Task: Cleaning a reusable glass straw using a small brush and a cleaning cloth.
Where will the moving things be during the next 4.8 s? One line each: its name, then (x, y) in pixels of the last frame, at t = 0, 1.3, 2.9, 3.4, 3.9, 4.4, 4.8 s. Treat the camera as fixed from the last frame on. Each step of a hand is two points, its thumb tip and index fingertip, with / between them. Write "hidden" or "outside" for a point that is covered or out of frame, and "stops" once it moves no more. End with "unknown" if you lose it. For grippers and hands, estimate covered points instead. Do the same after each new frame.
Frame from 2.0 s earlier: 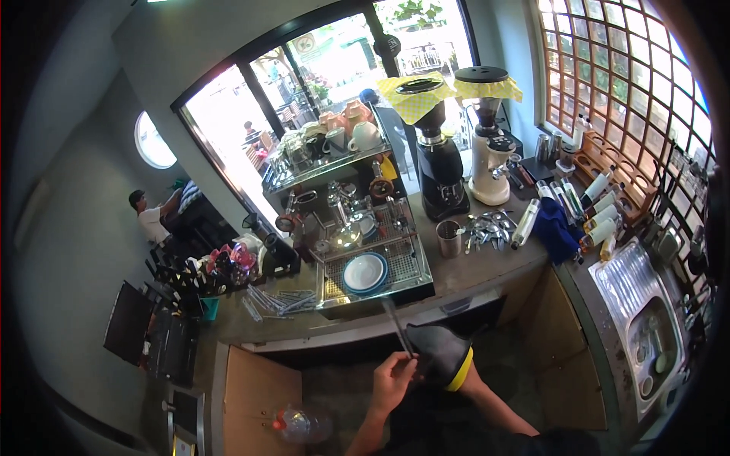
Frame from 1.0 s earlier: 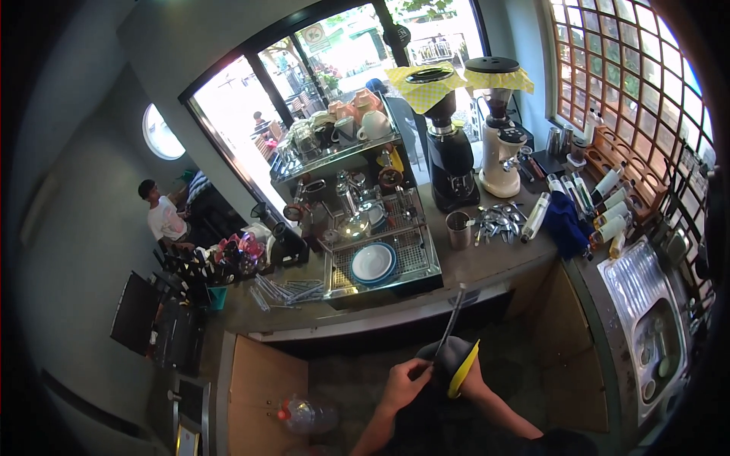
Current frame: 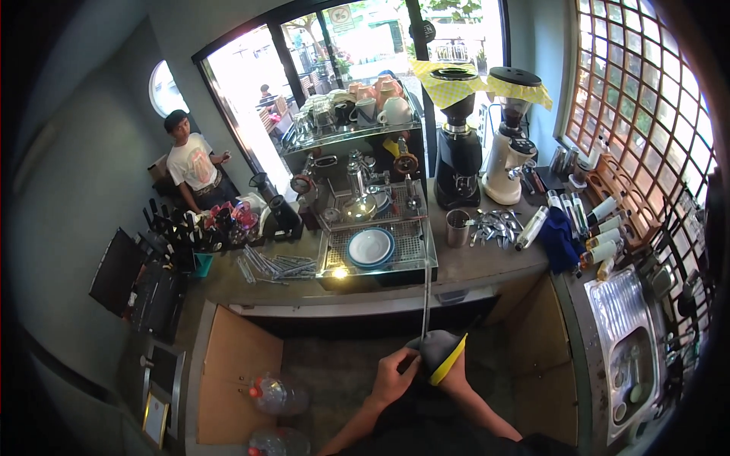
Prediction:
clear glass straws: (427, 303) (394, 312) (450, 363) (447, 362) (455, 361) (463, 361) (468, 355)
yellow and grey cleaning cloth: (441, 355) (431, 370) (471, 362) (477, 356) (479, 351) (494, 349) (490, 353)
left hand: (421, 358)/(419, 354) (410, 349)/(412, 348) (429, 384)/(433, 379) (425, 384)/(429, 379) (456, 368)/(457, 361) (449, 380)/(451, 371) (455, 371)/(461, 368)
right hand: (420, 355)/(424, 343) (414, 372)/(416, 359) (469, 352)/(467, 346) (479, 340)/(470, 340) (468, 349)/(475, 339) (489, 342)/(496, 332) (492, 342)/(497, 335)

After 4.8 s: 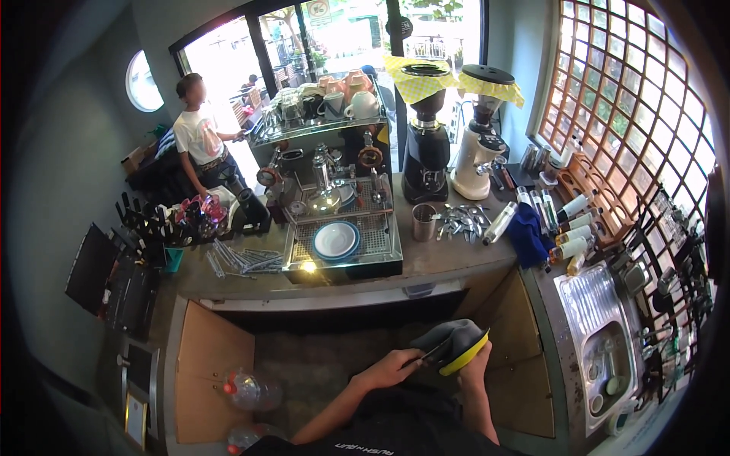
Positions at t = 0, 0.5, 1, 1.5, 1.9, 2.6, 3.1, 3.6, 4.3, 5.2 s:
clear glass straws: (435, 348) (433, 346) (433, 347) (429, 350) (427, 350) (424, 352) (418, 358) (420, 353) hidden (435, 351)
left hand: (422, 363)/(428, 361) (420, 358)/(425, 355) (421, 364)/(426, 361) (417, 367)/(422, 363) (415, 365)/(414, 361) (410, 368)/(410, 361) (411, 369)/(418, 366) (411, 366)/(410, 363) (413, 357)/(415, 349) (421, 371)/(428, 364)
right hand: (458, 334)/(463, 328) (457, 333)/(468, 324) (453, 333)/(463, 324) (451, 334)/(459, 325) (452, 330)/(453, 328) (450, 329)/(448, 326) (440, 333)/(440, 334) (436, 336)/(434, 333) (441, 339)/(439, 336) (469, 338)/(477, 330)

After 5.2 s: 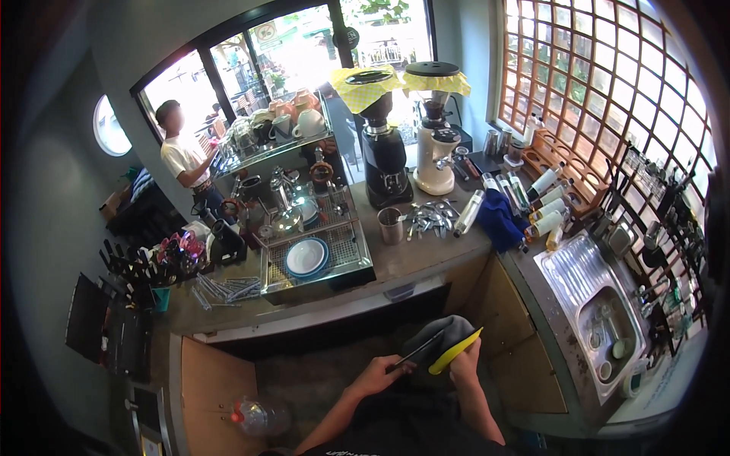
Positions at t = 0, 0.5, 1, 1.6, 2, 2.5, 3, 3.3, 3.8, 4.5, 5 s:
clear glass straws: (419, 349) (435, 357) (437, 371) (436, 442) outside (548, 441) (568, 440) (565, 431) (523, 446) outside outside
yellow and grey cleaning cloth: (447, 343) (469, 341) (468, 365) (465, 450) outside (562, 453) (576, 451) (575, 449) outside outside outside
left hand: (409, 370)/(415, 363) (402, 366)/(412, 364) (411, 386)/(417, 395) outside outside outside outside outside outside outside outside
right hand: (449, 330)/(456, 322) (471, 333)/(473, 327) (473, 354)/(473, 348) (465, 444)/(472, 434) (493, 455)/(501, 441) (561, 452)/(560, 443) (574, 448)/(577, 442) (570, 448)/(571, 442) outside outside outside

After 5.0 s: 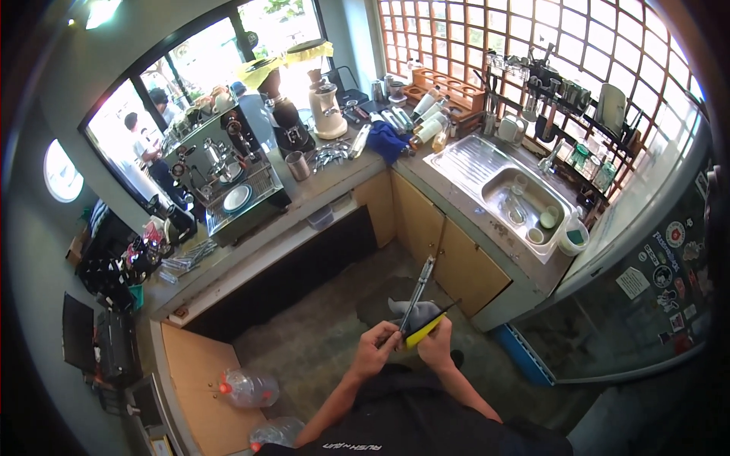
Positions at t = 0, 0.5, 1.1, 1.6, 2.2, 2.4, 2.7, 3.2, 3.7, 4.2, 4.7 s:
clear glass straws: (415, 295) (404, 292) (385, 288) (394, 303) (379, 295) (373, 295) (370, 296) (370, 298) (370, 301) (370, 309) (368, 316)
yellow and grey cleaning cloth: (421, 323) (413, 327) (387, 330) (404, 314) (373, 333) (369, 334) (370, 333) (371, 331) (369, 333) (368, 332) (367, 324)
left hand: (398, 334)/(400, 335) (395, 333)/(395, 336) (372, 330)/(373, 335) (377, 337)/(380, 340) (369, 335)/(370, 338) (364, 335)/(364, 337) (359, 337)/(360, 338) (360, 339)/(362, 340) (360, 341)/(362, 342) (358, 346)/(361, 347) (356, 350)/(359, 352)
right hand: (410, 324)/(411, 313) (400, 330)/(403, 326) (382, 329)/(381, 326) (406, 303)/(403, 300) (376, 324)/(375, 324) (372, 322)/(373, 326) (368, 321)/(368, 322) (373, 318)/(370, 316) (371, 320)/(368, 319) (370, 316)/(369, 319) (373, 307)/(370, 309)

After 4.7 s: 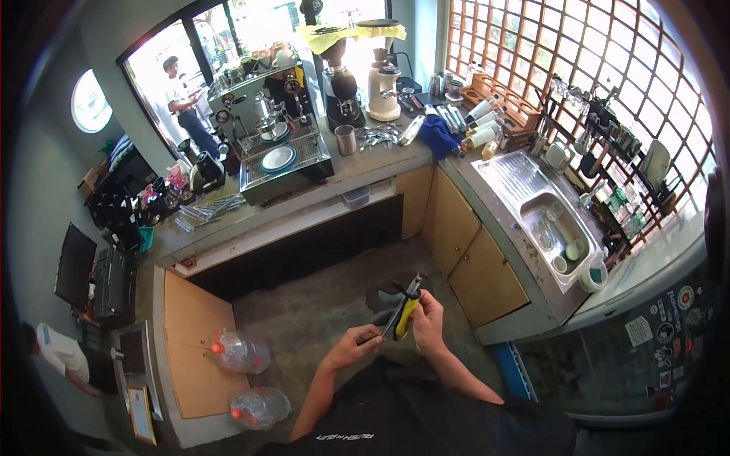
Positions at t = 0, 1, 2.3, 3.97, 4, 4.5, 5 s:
clear glass straws: (401, 307) (366, 257) (256, 273) (285, 245) (285, 245) (258, 246) (199, 291)
yellow and grey cleaning cloth: (401, 315) (380, 219) (241, 245) (299, 254) (301, 253) (275, 263) (223, 289)
left hand: (381, 339)/(383, 341) (349, 281)/(355, 285) (264, 289)/(268, 289) (328, 269)/(327, 267) (328, 266)/(327, 263) (290, 275)/(288, 275) (211, 288)/(213, 285)
right hand: (411, 299)/(408, 300) (389, 203)/(380, 202) (231, 242)/(235, 241) (296, 242)/(287, 241) (297, 240)/(289, 240) (272, 257)/(275, 264) (221, 287)/(225, 289)

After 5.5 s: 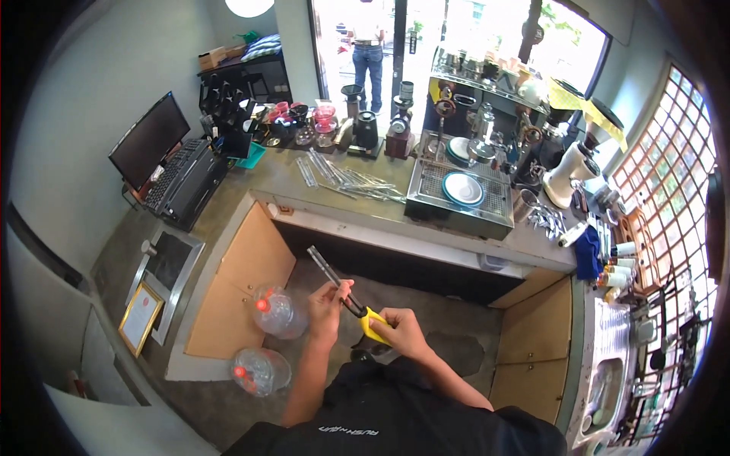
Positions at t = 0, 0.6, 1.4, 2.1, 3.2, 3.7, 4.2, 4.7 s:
clear glass straws: (334, 279) (397, 337) (463, 408) (397, 437) (359, 448) (409, 435) (451, 431) (484, 394)
yellow and grey cleaning cloth: (374, 326) (413, 390) (452, 449) outside outside (442, 450) (472, 442) (517, 407)
left hand: (346, 285)/(350, 283) (406, 365)/(405, 362) (460, 442)/(461, 437) (351, 455)/(355, 452) (328, 452)/(332, 448) (375, 443)/(380, 437) (452, 437)/(456, 433) (486, 401)/(493, 395)
right hand: (370, 321)/(376, 329) (415, 390)/(418, 392) (456, 447)/(454, 450) outside/(365, 450) outside/(397, 452) (453, 445)/(451, 443) (479, 436)/(478, 438) (531, 400)/(529, 397)

